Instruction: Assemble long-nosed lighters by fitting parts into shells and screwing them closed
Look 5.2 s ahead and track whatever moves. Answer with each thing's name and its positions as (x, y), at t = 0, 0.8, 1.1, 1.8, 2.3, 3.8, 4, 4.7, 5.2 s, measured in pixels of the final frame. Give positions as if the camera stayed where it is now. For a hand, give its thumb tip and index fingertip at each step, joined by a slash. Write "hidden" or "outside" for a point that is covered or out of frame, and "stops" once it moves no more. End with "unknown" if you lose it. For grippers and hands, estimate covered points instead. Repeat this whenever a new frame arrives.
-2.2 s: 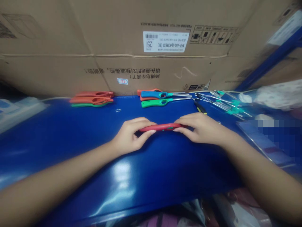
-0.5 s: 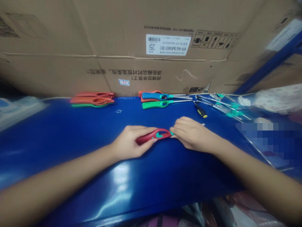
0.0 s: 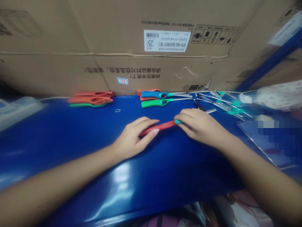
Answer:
red long-nosed lighter: (161, 127) (160, 129) (160, 129) (162, 130) (162, 130) (169, 129) (169, 129) (155, 132) (168, 131)
black and yellow screwdriver: (200, 107) (200, 107) (200, 107) (200, 107) (200, 107) (202, 106) (213, 89) (137, 112) (174, 103)
left hand: (158, 133)/(160, 123) (159, 134)/(155, 130) (159, 137)/(153, 132) (157, 137)/(161, 128) (154, 130)/(160, 129) (153, 133)/(156, 124) (154, 134)/(157, 126) (154, 135)/(155, 130) (157, 138)/(159, 128)
right hand: (177, 123)/(174, 122) (178, 129)/(172, 127) (172, 132)/(172, 129) (174, 131)/(173, 128) (170, 129)/(169, 129) (200, 110)/(202, 102) (209, 90)/(205, 86) (139, 115)/(133, 112) (174, 95)/(172, 100)

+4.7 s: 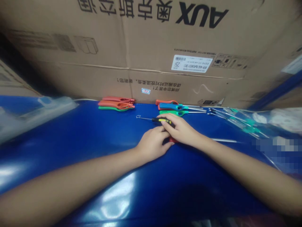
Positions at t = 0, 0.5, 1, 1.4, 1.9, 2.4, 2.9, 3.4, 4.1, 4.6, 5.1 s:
red long-nosed lighter: (173, 140) (187, 140) (191, 144) stops
black and yellow screwdriver: (162, 120) (195, 115) (210, 117) (209, 120) (212, 119) (210, 121) (209, 123) (211, 122) (213, 121) (212, 121) (211, 118)
small metal screw: hidden hidden (176, 130) (174, 135) (174, 134) (176, 136) (176, 141) (177, 137) (175, 137) (176, 137) (173, 126)
left hand: (173, 143)/(174, 138) (176, 146)/(178, 137) (179, 141)/(182, 136) (177, 138)/(177, 134) (177, 141)/(175, 140) (178, 137)/(176, 138) (178, 137)/(175, 142) (172, 135)/(176, 133) (175, 138)/(177, 136) (178, 140)/(178, 138) (174, 126)/(172, 124)
right hand: (162, 122)/(156, 119) (198, 108)/(195, 112) (216, 105)/(207, 115) (211, 110)/(204, 116) (215, 108)/(204, 115) (213, 109)/(203, 116) (210, 112)/(201, 118) (212, 110)/(203, 117) (216, 108)/(206, 117) (214, 109)/(205, 117) (214, 110)/(204, 115)

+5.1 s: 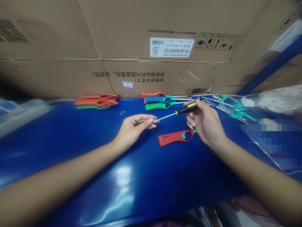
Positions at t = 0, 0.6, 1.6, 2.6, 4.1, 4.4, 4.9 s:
black and yellow screwdriver: (187, 108) (188, 108) (190, 113) (179, 113) (185, 124) (184, 123) (185, 120)
small metal screw: (155, 120) (156, 120) (161, 131) (161, 137) hidden hidden hidden
left hand: (156, 120)/(156, 118) (155, 121)/(157, 117) (162, 134)/(161, 134) (165, 140)/(164, 139) (166, 152)/(171, 142) stops
right hand: (195, 98)/(187, 105) (196, 98)/(187, 104) (197, 102)/(190, 109) (174, 129)/(178, 97) (177, 136)/(190, 112) (175, 134)/(186, 111) (174, 131)/(179, 107)

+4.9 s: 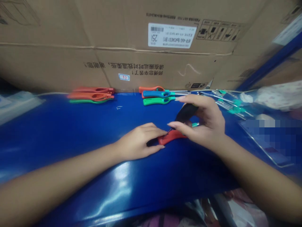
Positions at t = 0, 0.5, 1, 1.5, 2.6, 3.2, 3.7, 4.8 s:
black and yellow screwdriver: (185, 114) (183, 115) (182, 115) (185, 120) (184, 117) (177, 118) (181, 121) (178, 121)
right hand: (173, 126)/(179, 99) (184, 118)/(178, 92) (184, 118)/(177, 100) (183, 122)/(178, 105) (177, 122)/(175, 105) (185, 115)/(169, 103) (179, 125)/(174, 112) (177, 126)/(170, 110)

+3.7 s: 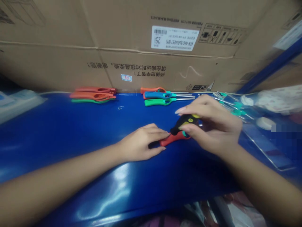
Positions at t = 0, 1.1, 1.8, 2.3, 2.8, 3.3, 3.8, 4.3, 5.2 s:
black and yellow screwdriver: (184, 122) (181, 122) (179, 115) (183, 118) (181, 121) (183, 121) (186, 126) (187, 126) (179, 125)
left hand: (165, 148)/(172, 140) (166, 148)/(171, 142) (167, 148)/(172, 140) (166, 149)/(172, 140) (166, 148)/(171, 140) (167, 148)/(170, 140) (166, 148)/(171, 142) (167, 149)/(172, 141) (167, 146)/(168, 145)
right hand: (182, 127)/(178, 114) (180, 128)/(174, 112) (186, 114)/(174, 97) (180, 124)/(178, 108) (189, 120)/(173, 108) (184, 122)/(173, 112) (177, 129)/(175, 117) (184, 127)/(176, 111) (176, 130)/(169, 119)

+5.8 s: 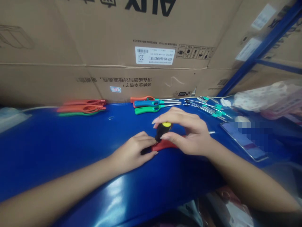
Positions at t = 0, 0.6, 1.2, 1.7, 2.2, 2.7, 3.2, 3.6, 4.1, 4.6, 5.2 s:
red long-nosed lighter: (166, 144) (165, 142) (158, 149) (164, 147) (163, 144) (163, 145) (158, 144) (154, 136) (147, 98) (147, 99) (144, 100)
black and yellow screwdriver: (162, 131) (170, 121) (168, 134) hidden (201, 88) (205, 101) (196, 108) hidden hidden hidden hidden
left hand: (158, 152)/(159, 150) (155, 151)/(160, 142) (157, 151)/(158, 148) (157, 152)/(159, 145) (153, 151)/(160, 139) (157, 153)/(160, 141) (151, 153)/(152, 145) (148, 140)/(150, 135) (142, 102)/(141, 98) (144, 101)/(142, 97) (111, 107)/(108, 104)
right hand: (160, 136)/(155, 126) (162, 126)/(160, 114) (155, 145)/(151, 132) (159, 130)/(158, 115) (192, 89)/(198, 81) (199, 102)/(202, 101) (195, 112)/(193, 109) (192, 111)/(187, 109) (195, 114)/(190, 115) (188, 114)/(188, 114) (178, 118)/(178, 118)

